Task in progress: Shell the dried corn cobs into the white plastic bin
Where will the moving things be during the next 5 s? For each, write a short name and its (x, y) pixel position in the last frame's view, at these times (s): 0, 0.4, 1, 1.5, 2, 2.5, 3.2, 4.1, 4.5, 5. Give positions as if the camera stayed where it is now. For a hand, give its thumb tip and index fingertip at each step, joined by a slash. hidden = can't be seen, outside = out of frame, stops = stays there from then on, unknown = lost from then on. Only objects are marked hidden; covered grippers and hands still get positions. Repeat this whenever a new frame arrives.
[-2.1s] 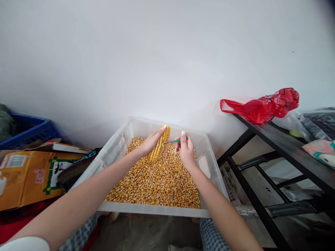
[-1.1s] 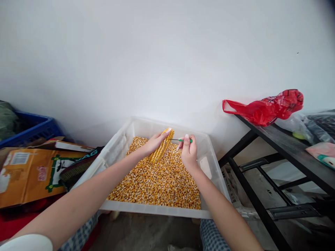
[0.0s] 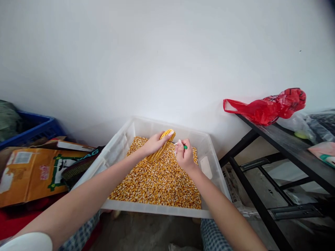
green-handled screwdriver: (180, 145) (179, 143) (179, 140) (185, 139) (183, 138) (180, 145) (182, 139) (184, 138) (181, 140) (181, 139)
right hand: (179, 144)/(179, 147) (185, 139)/(181, 144) (187, 135)/(182, 140) (197, 134)/(190, 138) (189, 137)/(184, 138) (177, 146)/(176, 147) (186, 137)/(182, 140) (192, 132)/(186, 138) (185, 136)/(181, 140) (184, 137)/(180, 140)

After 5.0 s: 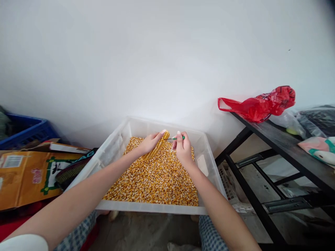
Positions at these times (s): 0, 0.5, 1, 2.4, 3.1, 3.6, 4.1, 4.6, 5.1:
left hand: (164, 133)/(166, 137) (165, 135)/(167, 138) (167, 139)/(165, 143) (163, 132)/(166, 136) (166, 136)/(168, 140) (167, 138)/(168, 142) (166, 138)/(167, 142) (164, 137)/(165, 141) (164, 135)/(167, 138)
right hand: (179, 135)/(175, 139) (177, 136)/(173, 140) (180, 132)/(176, 138) (186, 132)/(181, 136) (175, 139)/(174, 142) (188, 130)/(184, 136) (178, 136)/(176, 140) (183, 133)/(178, 138) (188, 132)/(182, 137)

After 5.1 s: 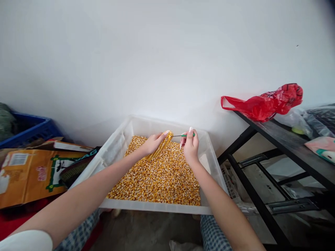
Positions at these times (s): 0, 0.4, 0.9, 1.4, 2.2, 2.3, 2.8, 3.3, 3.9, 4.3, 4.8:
left hand: (166, 134)/(169, 137) (168, 135)/(170, 137) (167, 134)/(169, 136) (168, 135)/(169, 140) (170, 138)/(170, 143) (171, 138)/(171, 143) (171, 140)/(167, 143) (168, 135)/(170, 138) (169, 140)/(165, 145) (169, 138)/(169, 141) (168, 137)/(170, 139)
right hand: (190, 131)/(184, 137) (188, 132)/(183, 137) (191, 130)/(187, 135) (181, 136)/(180, 138) (181, 137)/(179, 141) (182, 136)/(181, 139) (193, 130)/(188, 135) (192, 130)/(186, 135) (187, 132)/(183, 137) (190, 130)/(184, 137) (191, 131)/(186, 136)

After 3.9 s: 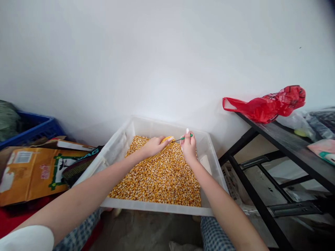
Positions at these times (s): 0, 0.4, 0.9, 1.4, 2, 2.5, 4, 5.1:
left hand: (170, 141)/(167, 145) (170, 138)/(170, 142) (169, 137)/(171, 139) (171, 142)/(167, 146) (170, 139)/(171, 140) (170, 138)/(171, 140) (169, 132)/(172, 144) (164, 127)/(169, 139)
right hand: (189, 133)/(185, 138) (191, 131)/(186, 137) (192, 132)/(188, 136) (189, 132)/(186, 137) (198, 130)/(192, 135) (195, 130)/(190, 136) (194, 130)/(187, 135) (180, 137)/(177, 141)

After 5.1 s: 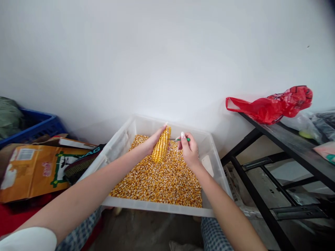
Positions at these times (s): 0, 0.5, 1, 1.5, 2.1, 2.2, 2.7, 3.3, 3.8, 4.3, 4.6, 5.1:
dried yellow corn cob: (161, 144) (156, 136) (156, 137) (157, 137) (157, 138) (157, 138) (162, 143) (158, 139) (158, 140) (162, 143) stops
green-handled screwdriver: (180, 139) (176, 141) (174, 143) (174, 145) (174, 145) (173, 146) (170, 149) (175, 142) stops
left hand: (166, 126)/(171, 138) (153, 118)/(162, 126) (155, 119)/(164, 127) (157, 120)/(165, 128) (158, 120)/(166, 128) (159, 121)/(166, 130) (168, 126)/(170, 134) (160, 121)/(167, 131) (162, 122)/(167, 133) (171, 129)/(170, 136) (174, 133)/(173, 137) (168, 130)/(170, 137)
right hand: (183, 136)/(179, 141) (180, 138)/(173, 143) (176, 142)/(172, 146) (177, 143)/(172, 146) (176, 144)/(172, 148) (174, 145)/(171, 149) (173, 141)/(170, 148) (180, 139)/(176, 144) (174, 144)/(171, 148) (175, 139)/(172, 146) stops

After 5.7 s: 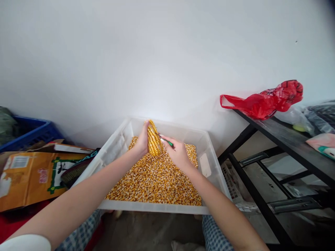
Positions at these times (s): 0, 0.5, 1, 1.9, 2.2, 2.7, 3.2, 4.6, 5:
dried yellow corn cob: (154, 139) (154, 140) (147, 134) (147, 135) (147, 134) (154, 139) (157, 142) (164, 152) (164, 154)
green-handled screwdriver: (166, 141) (161, 143) (159, 143) (158, 146) (156, 145) (168, 140) (170, 139) (175, 139) (173, 139)
left hand: (148, 122)/(158, 131) (149, 123)/(157, 131) (138, 119)/(149, 127) (138, 118)/(147, 125) (140, 117)/(149, 123) (150, 123)/(160, 129) (154, 125)/(163, 132) (163, 133)/(167, 140) (163, 135)/(167, 141)
right hand: (165, 143)/(160, 137) (162, 146)/(161, 142) (162, 147)/(159, 142) (160, 149)/(160, 156) (159, 149)/(159, 156) (159, 145)/(163, 147) (163, 141)/(161, 143) (165, 140)/(171, 145) (166, 141)/(170, 147)

